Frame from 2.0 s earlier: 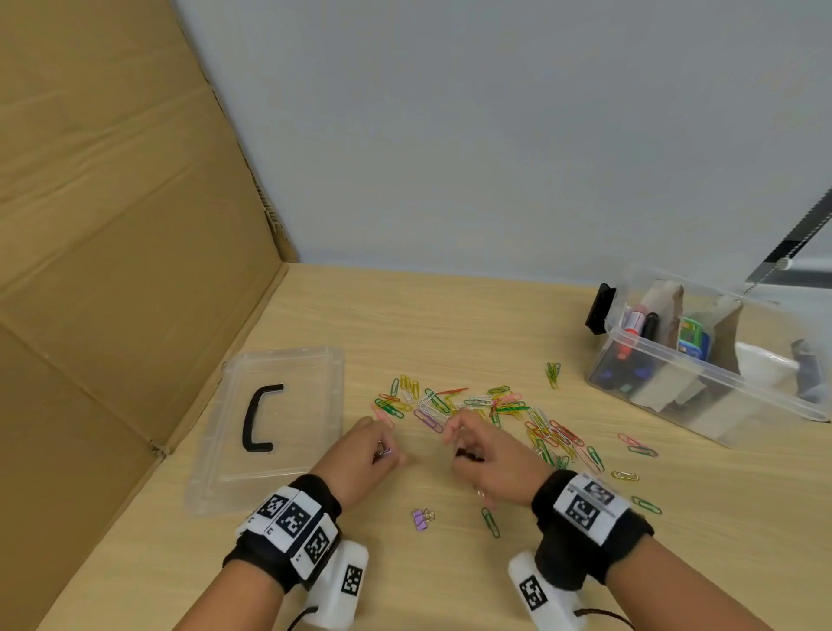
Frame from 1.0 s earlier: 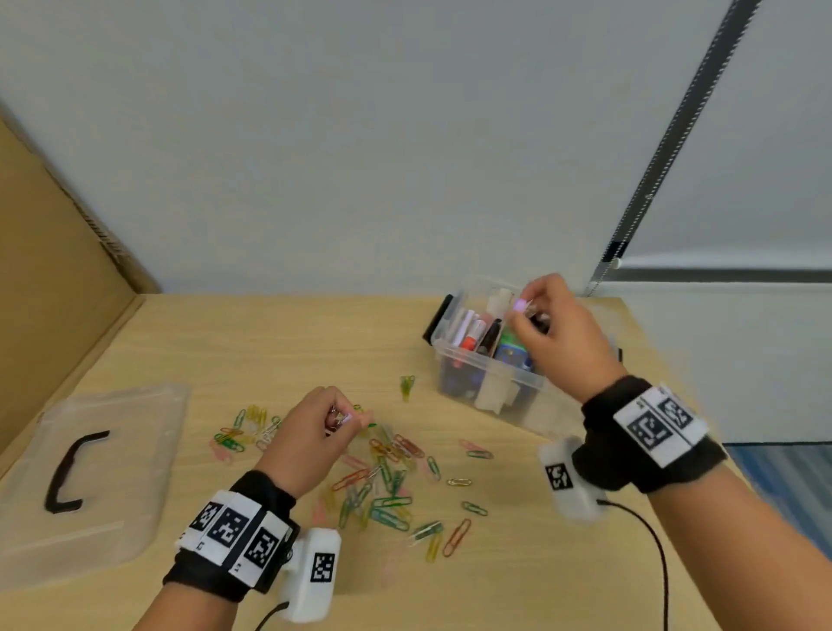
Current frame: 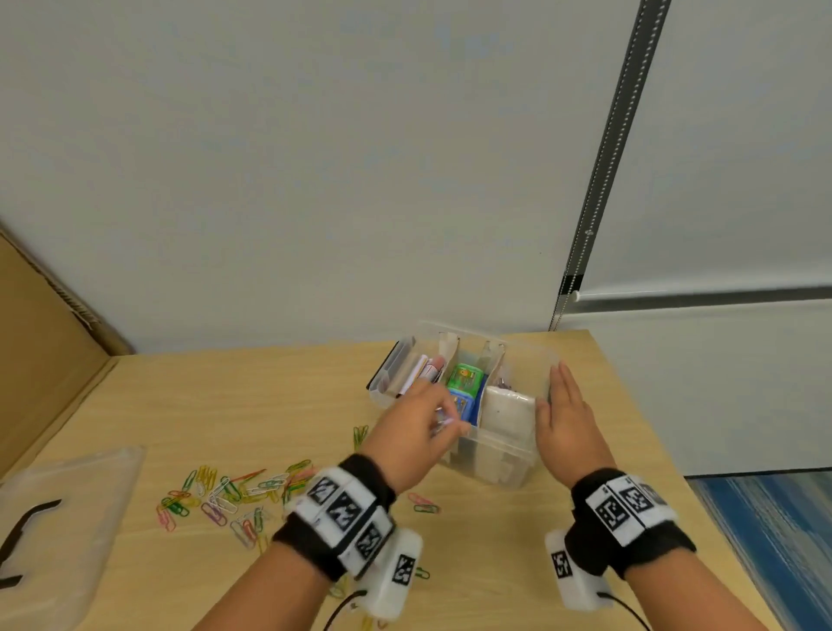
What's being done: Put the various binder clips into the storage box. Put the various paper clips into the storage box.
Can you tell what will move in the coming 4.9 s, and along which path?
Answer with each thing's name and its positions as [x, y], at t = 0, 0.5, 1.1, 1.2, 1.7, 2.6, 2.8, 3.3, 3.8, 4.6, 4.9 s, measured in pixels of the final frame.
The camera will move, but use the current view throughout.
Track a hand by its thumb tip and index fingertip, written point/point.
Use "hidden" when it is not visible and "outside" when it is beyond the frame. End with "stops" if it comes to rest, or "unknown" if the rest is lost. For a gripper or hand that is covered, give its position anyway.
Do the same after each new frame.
pile of colorful paper clips: [254, 497] [254, 497] [254, 497] [254, 497] [290, 532] [287, 530] [290, 533] [296, 537] [312, 563] [315, 550] [318, 546]
left hand: [464, 424]/[450, 427] [524, 394]/[528, 371] [443, 400]/[458, 377] [375, 436]/[388, 408] [211, 508]/[199, 473] [203, 516]/[193, 484] [243, 540]/[239, 494] [245, 503]/[261, 452] [278, 554]/[275, 496] [278, 541]/[304, 518] [271, 527]/[292, 507]
right hand: [539, 400]/[552, 368] [543, 395]/[553, 362] [528, 402]/[538, 365] [490, 418]/[488, 379] [380, 524]/[403, 480] [329, 467]/[336, 431] [328, 501]/[307, 468] [308, 495]/[302, 458] [334, 572]/[342, 503] [355, 531]/[339, 509] [349, 523]/[338, 509]

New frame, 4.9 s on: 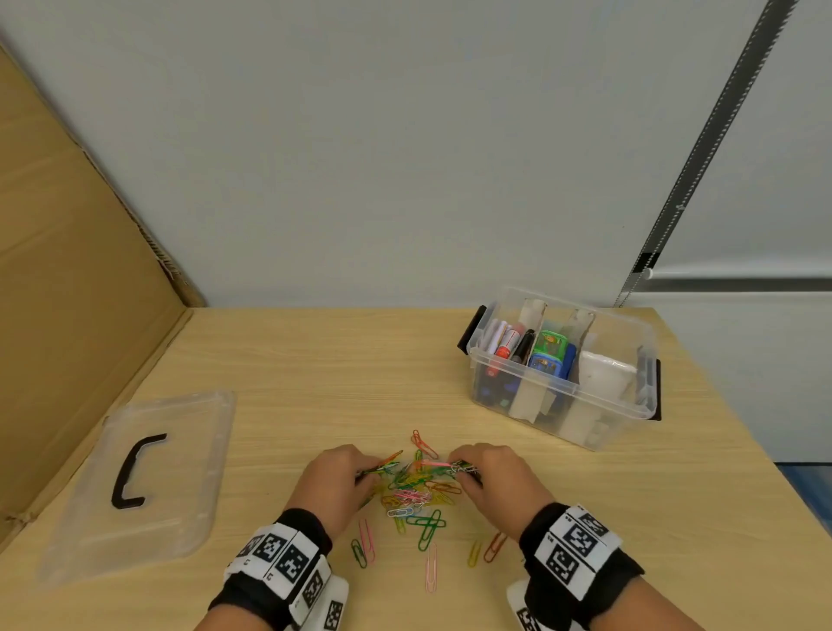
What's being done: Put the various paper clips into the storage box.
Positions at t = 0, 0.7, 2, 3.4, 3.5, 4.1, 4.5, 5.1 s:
bunch of colorful paper clips: [458, 468] [620, 355] hidden hidden hidden hidden hidden hidden
bunch of colorful paper clips: [378, 467] [389, 460] [526, 410] hidden hidden hidden hidden hidden
left hand: [380, 467]/[395, 451] [399, 458]/[406, 443] [528, 418]/[538, 403] [492, 384]/[506, 376] [453, 412]/[465, 404] [402, 489]/[410, 461] [369, 586]/[375, 514] [410, 533]/[413, 458]
right hand: [455, 467]/[440, 455] [624, 362]/[609, 356] [646, 390]/[649, 360] [679, 441]/[671, 419] [668, 483]/[664, 471] [492, 526]/[490, 516] [469, 594]/[492, 502] [414, 549]/[441, 482]

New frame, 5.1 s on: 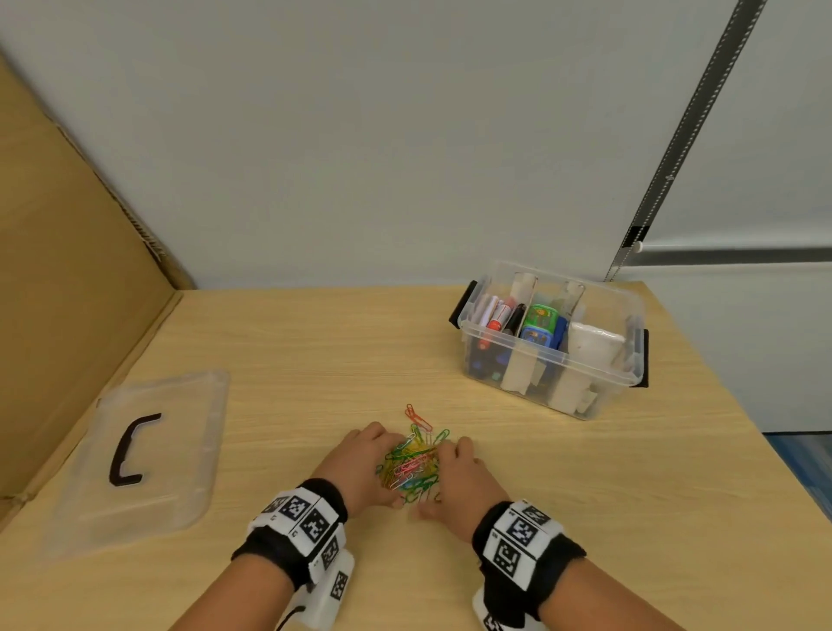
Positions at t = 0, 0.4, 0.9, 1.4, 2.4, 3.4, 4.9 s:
pile of colorful paper clips: [412, 464] [416, 459] [414, 447] [415, 443] hidden hidden [401, 451]
small bunch of green and red paper clips: hidden hidden [430, 462] [538, 345] hidden hidden hidden
bunch of colorful paper clips: hidden hidden [399, 450] [414, 396] [479, 399] hidden hidden
left hand: [405, 500]/[407, 430] [406, 461]/[409, 446] [401, 458]/[403, 455] [408, 415]/[415, 400] [466, 425]/[486, 413] [598, 337]/[599, 335] [396, 458]/[393, 447]
right hand: [409, 515]/[435, 452] [438, 465]/[433, 440] [443, 466]/[439, 465] [546, 358]/[552, 355] [636, 359]/[632, 331] [646, 363]/[633, 332] [431, 449]/[418, 441]

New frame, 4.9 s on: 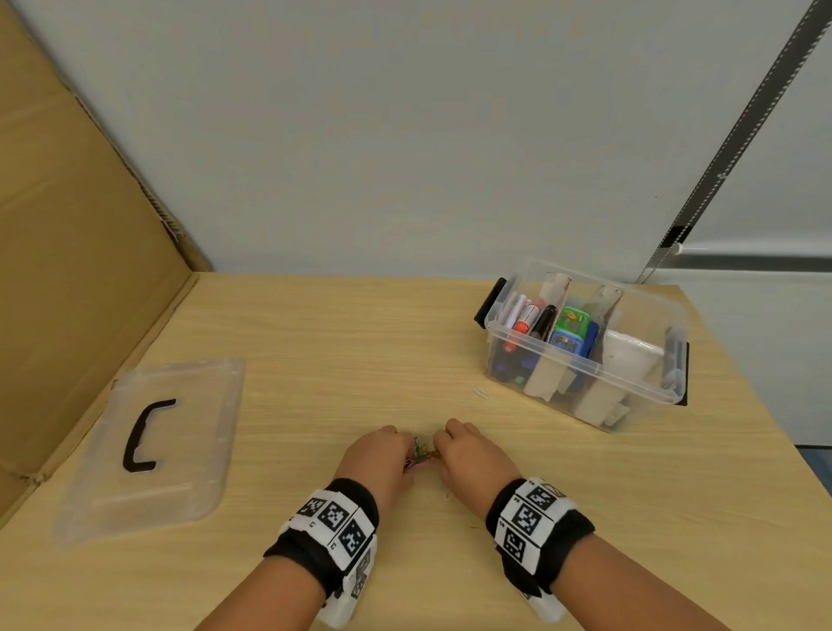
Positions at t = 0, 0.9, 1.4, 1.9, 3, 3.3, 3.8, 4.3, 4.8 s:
small bunch of mixed paper clips: hidden [387, 439] [391, 454] [395, 469] [413, 447] [417, 441] [425, 443] [387, 419] [405, 412]
left hand: [414, 461]/[410, 448] [392, 447]/[405, 435] [405, 437]/[386, 452] [397, 468]/[390, 468] [411, 419]/[400, 432] [427, 440]/[412, 435] [424, 446]/[412, 436] [393, 410]/[406, 398] [399, 400]/[395, 399]
right hand: [450, 453]/[436, 443] [489, 494]/[507, 500] [491, 489]/[504, 503] [455, 480]/[452, 479] [466, 449]/[465, 444] [459, 453]/[463, 447] [456, 440]/[461, 453] [511, 421]/[494, 433] [495, 456]/[499, 439]

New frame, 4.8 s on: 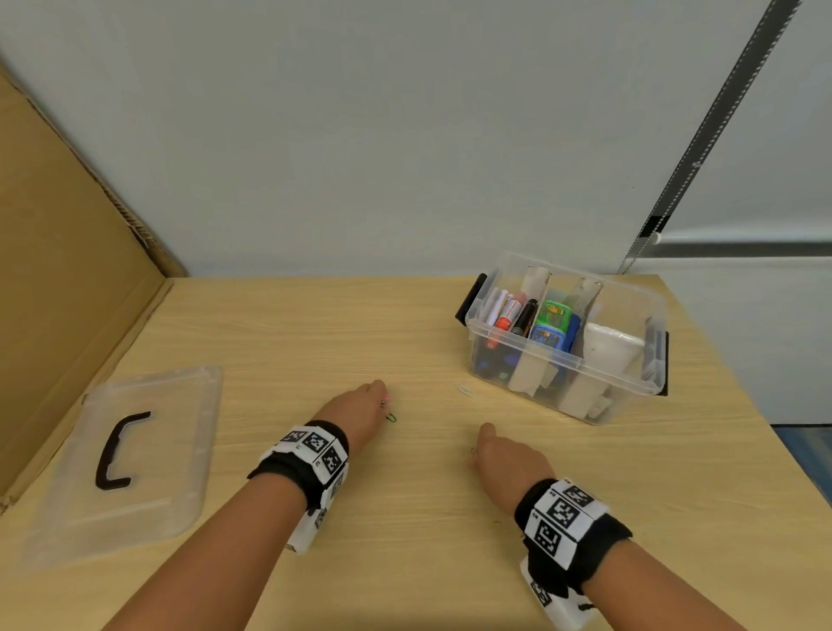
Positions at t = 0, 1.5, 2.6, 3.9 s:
clear storage box with stationery: [564, 341] [564, 341] [564, 341] [545, 337]
small bunch of mixed paper clips: [389, 414] [315, 403] [378, 410] hidden
left hand: [382, 402]/[379, 400] [325, 403]/[323, 410] [388, 411]/[383, 420] [615, 357]/[606, 349]
right hand: [480, 454]/[484, 436] [465, 407]/[466, 391] [584, 354]/[585, 341] [644, 331]/[663, 304]

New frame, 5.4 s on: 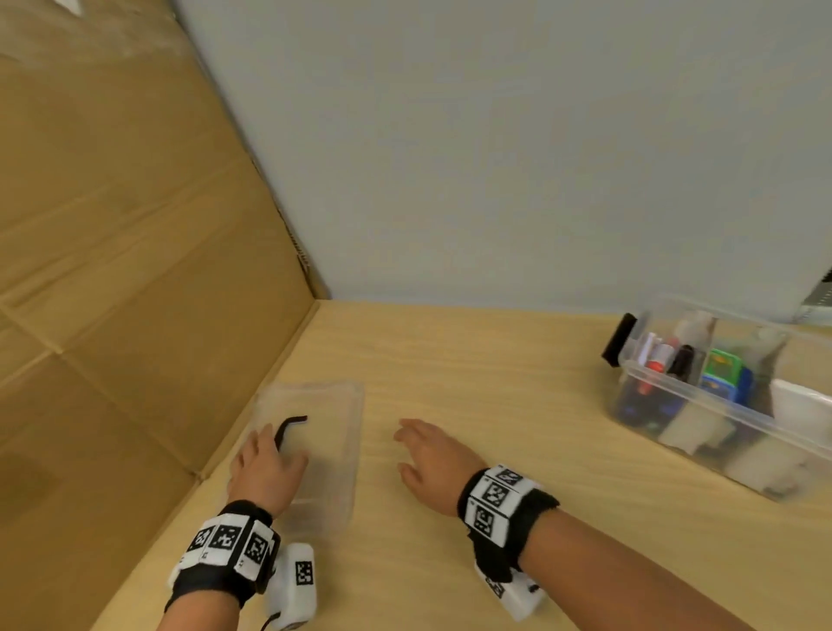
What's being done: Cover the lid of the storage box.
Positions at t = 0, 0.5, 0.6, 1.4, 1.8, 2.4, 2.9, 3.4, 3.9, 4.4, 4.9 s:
clear plastic lid with black handle: [302, 455] [319, 446] [339, 426] [686, 351] [742, 365] [680, 361] [688, 366] [686, 367] [680, 374] stops
left hand: [304, 454]/[272, 425] [299, 445]/[258, 415] [298, 433]/[260, 400] [623, 341]/[544, 276] [675, 337]/[644, 305] [647, 354]/[595, 327] [664, 353]/[608, 332] [636, 355]/[588, 327] [671, 361]/[581, 322] [665, 352]/[593, 323] [660, 353]/[591, 321]
right hand: [405, 461]/[400, 427] [362, 456]/[360, 409] [371, 432]/[379, 384] outside [826, 393]/outside [801, 347]/[795, 319] [813, 356]/[807, 333] [751, 352]/[802, 341] [733, 361]/[786, 341] [725, 365]/[800, 339] [720, 364]/[816, 340]

